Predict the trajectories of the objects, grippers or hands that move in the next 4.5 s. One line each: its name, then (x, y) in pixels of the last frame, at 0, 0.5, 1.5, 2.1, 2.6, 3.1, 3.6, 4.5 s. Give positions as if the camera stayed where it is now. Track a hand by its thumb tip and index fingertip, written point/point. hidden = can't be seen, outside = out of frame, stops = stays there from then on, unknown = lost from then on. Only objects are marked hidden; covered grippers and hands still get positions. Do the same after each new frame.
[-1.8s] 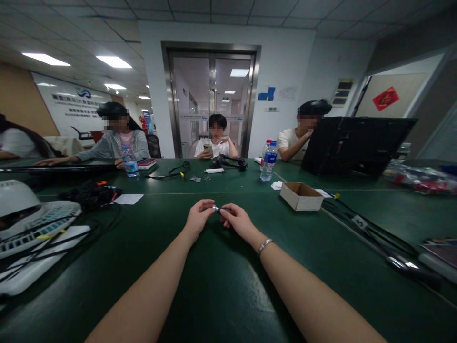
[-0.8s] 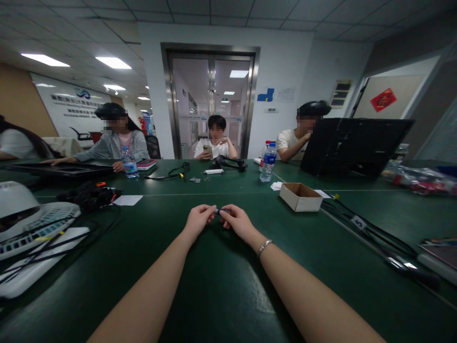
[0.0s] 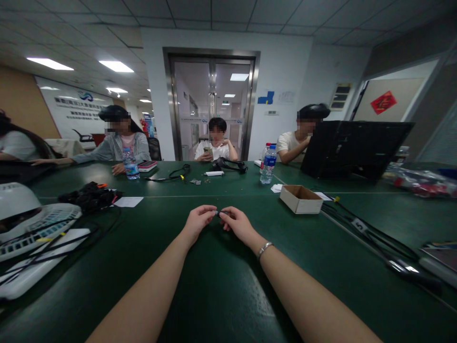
left hand: (216, 213)/(216, 209) (217, 209)/(216, 210) (217, 209)/(216, 213) (220, 215)/(219, 213) (214, 208)/(210, 226) (219, 213)/(218, 217) (216, 209)/(214, 224) (217, 206)/(217, 210)

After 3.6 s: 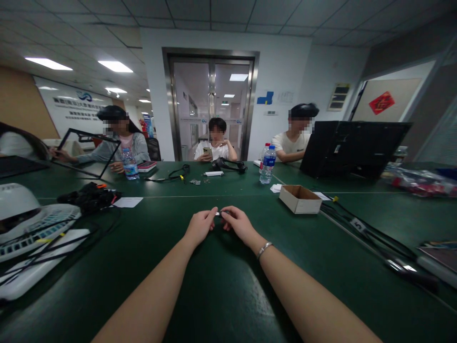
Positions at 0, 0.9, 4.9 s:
left hand: (216, 208)/(214, 224) (217, 206)/(217, 209) (140, 246)/(149, 233)
right hand: (221, 213)/(220, 212) (218, 216)/(224, 209) (225, 228)/(225, 227)

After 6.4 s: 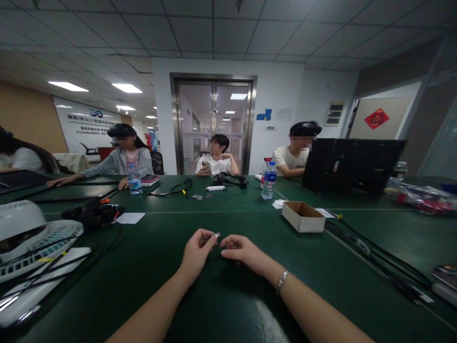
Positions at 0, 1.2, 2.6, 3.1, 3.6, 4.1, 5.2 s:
small black and silver USB drive: (215, 236) (225, 243) stops
left hand: (218, 237)/(215, 237) (221, 243)/(223, 238) (221, 245)/(221, 239) (221, 244)/(222, 240) (222, 246)/(222, 242) (220, 243)/(220, 240) (219, 241)/(219, 243)

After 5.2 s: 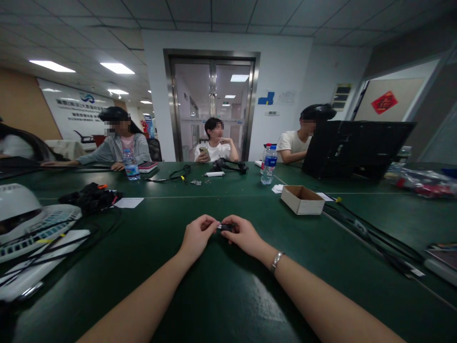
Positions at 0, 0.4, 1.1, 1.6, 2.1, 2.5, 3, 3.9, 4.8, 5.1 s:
small black and silver USB drive: (225, 227) (225, 226) (224, 226) (225, 226) (224, 225) (225, 227) (224, 225) (227, 224) (224, 211) (222, 210)
left hand: (218, 223)/(218, 225) (219, 226)/(218, 223) (220, 227)/(218, 222) (220, 225)/(219, 222) (219, 225)/(218, 219) (219, 223)/(219, 224) (220, 226)/(219, 223) (218, 225)/(218, 223) (217, 210)/(216, 209) (215, 211)/(213, 205)
right hand: (222, 234)/(220, 226) (222, 233)/(221, 226) (221, 233)/(221, 226) (222, 231)/(222, 225) (221, 232)/(220, 227) (221, 232)/(220, 227) (223, 234)/(223, 225) (224, 231)/(222, 223) (221, 216)/(220, 208) (222, 216)/(221, 208)

